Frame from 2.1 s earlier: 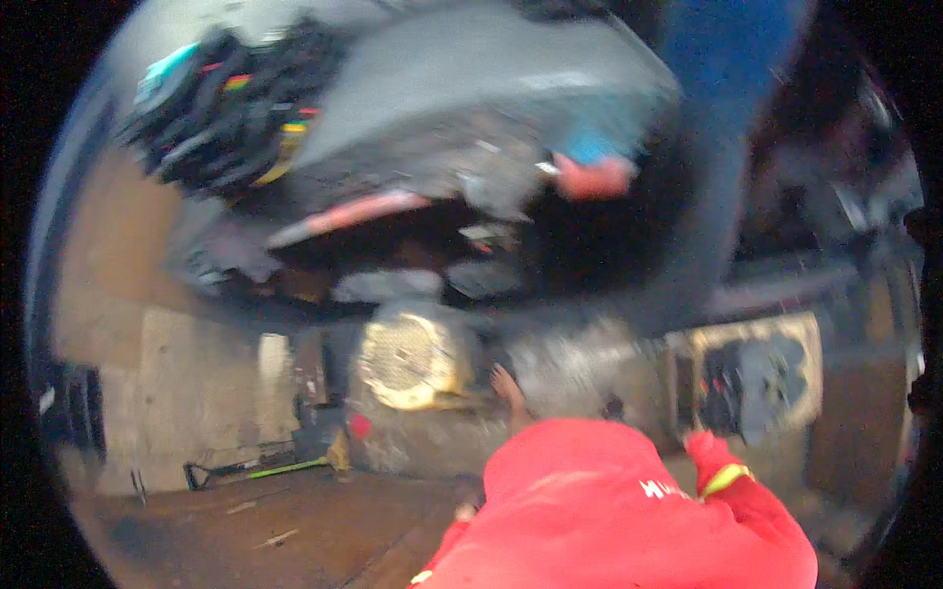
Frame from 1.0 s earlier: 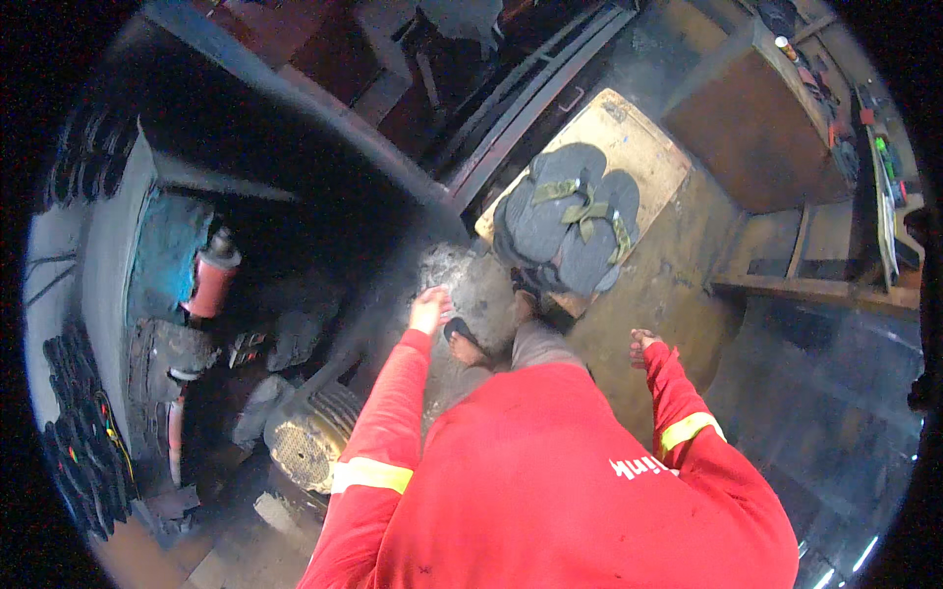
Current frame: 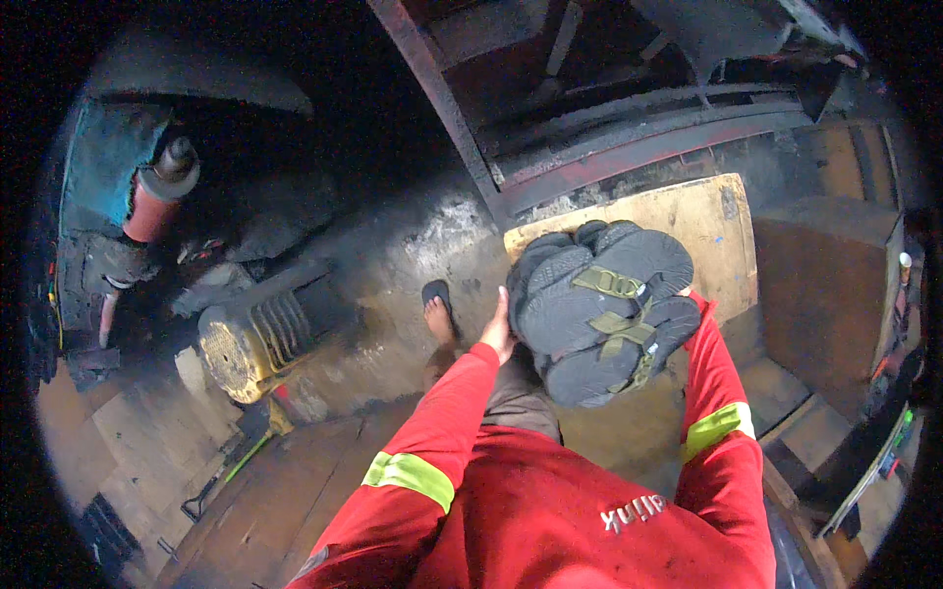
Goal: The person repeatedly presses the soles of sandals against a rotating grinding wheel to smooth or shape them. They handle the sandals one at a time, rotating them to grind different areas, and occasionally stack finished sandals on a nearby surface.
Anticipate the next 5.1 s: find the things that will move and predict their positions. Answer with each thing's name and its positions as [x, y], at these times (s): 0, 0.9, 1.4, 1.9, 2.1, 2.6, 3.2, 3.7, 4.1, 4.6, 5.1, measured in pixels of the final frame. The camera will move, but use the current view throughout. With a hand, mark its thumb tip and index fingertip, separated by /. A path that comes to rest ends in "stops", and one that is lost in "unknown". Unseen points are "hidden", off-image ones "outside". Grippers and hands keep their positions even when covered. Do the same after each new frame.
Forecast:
stack of dark sandals: [601, 312] [561, 322] [523, 331] [265, 390] [198, 399] [191, 381] stops
dark sandal with olive straps: [604, 289] [560, 312] [476, 335] [178, 393] [165, 396] [156, 388] [185, 385] [176, 452] [212, 409] [196, 374] [189, 380]
left hand: [497, 286]/[524, 293] [504, 280]/[497, 267] [480, 301]/[479, 289] [302, 372]/[321, 365] [255, 408]/[273, 396] [270, 423]/[283, 404] [179, 341]/[181, 338] [135, 417]/[134, 410] [190, 423]/[180, 407] [219, 363]/[215, 345] [232, 367]/[231, 354]
right hand: [672, 281]/[662, 283] [643, 312]/[633, 316] [635, 298]/[626, 303] [408, 279]/[412, 289] [286, 280]/[293, 287] [271, 264]/[282, 268] [572, 304]/[576, 309] [593, 303]/[601, 309] [526, 283]/[535, 287] [544, 315]/[556, 317] [496, 286]/[519, 276]

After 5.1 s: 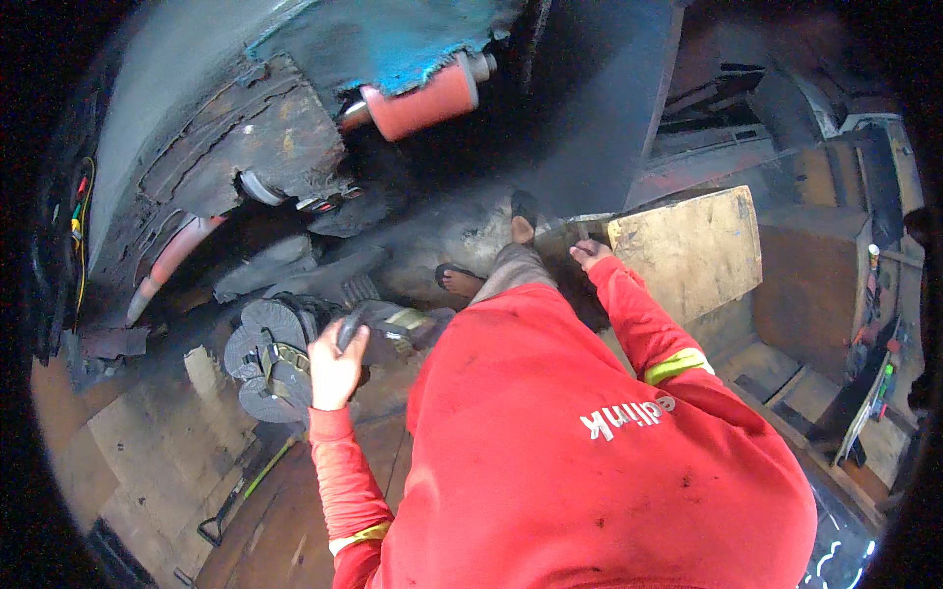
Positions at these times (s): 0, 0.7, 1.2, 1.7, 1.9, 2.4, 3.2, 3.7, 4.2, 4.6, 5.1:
dark sandal with olive straps: [380, 325] [403, 307] [425, 212] [450, 160] [458, 160] [460, 155] [428, 200] [431, 174] [430, 179] [441, 175] [456, 165]
left hand: [360, 330]/[350, 319] [398, 308]/[376, 303] [420, 212]/[407, 214] [438, 164]/[414, 165] [444, 152]/[425, 159] [451, 151]/[428, 160] [446, 221]/[396, 200] [438, 180]/[401, 167] [435, 198]/[396, 182] [452, 181]/[414, 168] [443, 169]/[422, 169]
right hand: [564, 250]/[573, 244] [549, 251]/[559, 246] [435, 253]/[435, 179] [430, 219]/[426, 166] [437, 215]/[431, 160] [450, 216]/[441, 154] [459, 158]/[452, 127] [453, 157]/[453, 141] [455, 150]/[443, 137] [465, 149]/[453, 138] [475, 150]/[462, 161]

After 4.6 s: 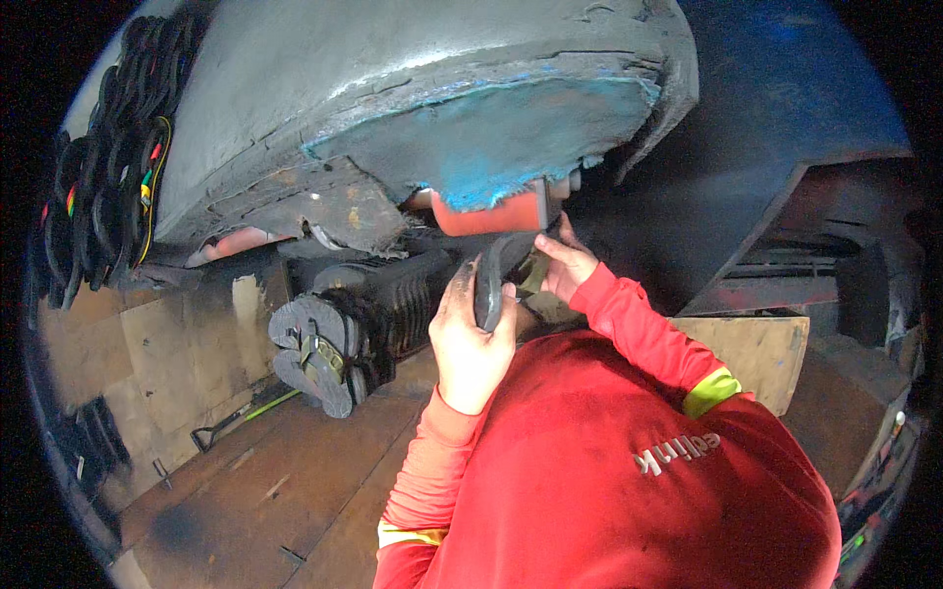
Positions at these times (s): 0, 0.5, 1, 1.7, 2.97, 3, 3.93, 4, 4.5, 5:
dark sandal with olive straps: [502, 262] [522, 252] [503, 256] [493, 259] [489, 287] [486, 294] [496, 283] [491, 297] [501, 340] [498, 334]
left hand: [504, 289]/[475, 261] [502, 269]/[485, 257] [506, 279]/[481, 249] [489, 306]/[458, 262] [492, 359]/[456, 298] [488, 371]/[451, 308] [496, 350]/[464, 292] [490, 370]/[458, 311] [520, 440]/[474, 363] [491, 434]/[466, 382]
right hand: [536, 236]/[532, 211] [547, 237]/[536, 234] [536, 236]/[527, 223] [525, 233]/[523, 211] [530, 256]/[529, 225] [527, 263]/[530, 229] [530, 241]/[546, 203] [527, 256]/[547, 210] [522, 311]/[531, 236] [509, 339]/[529, 232]

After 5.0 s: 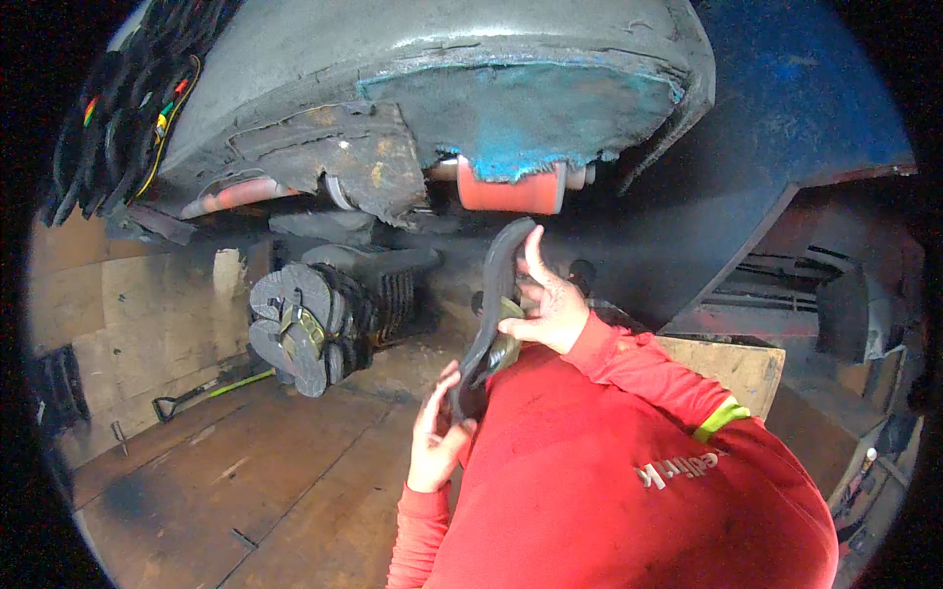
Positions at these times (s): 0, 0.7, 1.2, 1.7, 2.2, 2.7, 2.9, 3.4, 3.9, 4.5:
dark sandal with olive straps: [494, 317] [502, 314] [501, 320] [512, 273] [522, 302] [521, 288] [509, 263] [532, 293] [517, 259] [529, 274]
left hand: [475, 418]/[455, 363] [523, 257]/[524, 227] [516, 268]/[511, 229] [518, 244]/[506, 237] [533, 221]/[513, 241] [526, 244]/[513, 227] [520, 243]/[509, 232] [538, 221]/[513, 241] [529, 252]/[515, 245] [532, 234]/[512, 248]
right hand: [504, 324]/[534, 224] [506, 296]/[504, 225] [503, 319]/[514, 228] [507, 315]/[502, 244] [520, 293]/[503, 246] [528, 312]/[511, 249] [515, 308]/[506, 243] [526, 300]/[507, 254] [518, 299]/[515, 251] [525, 310]/[518, 250]

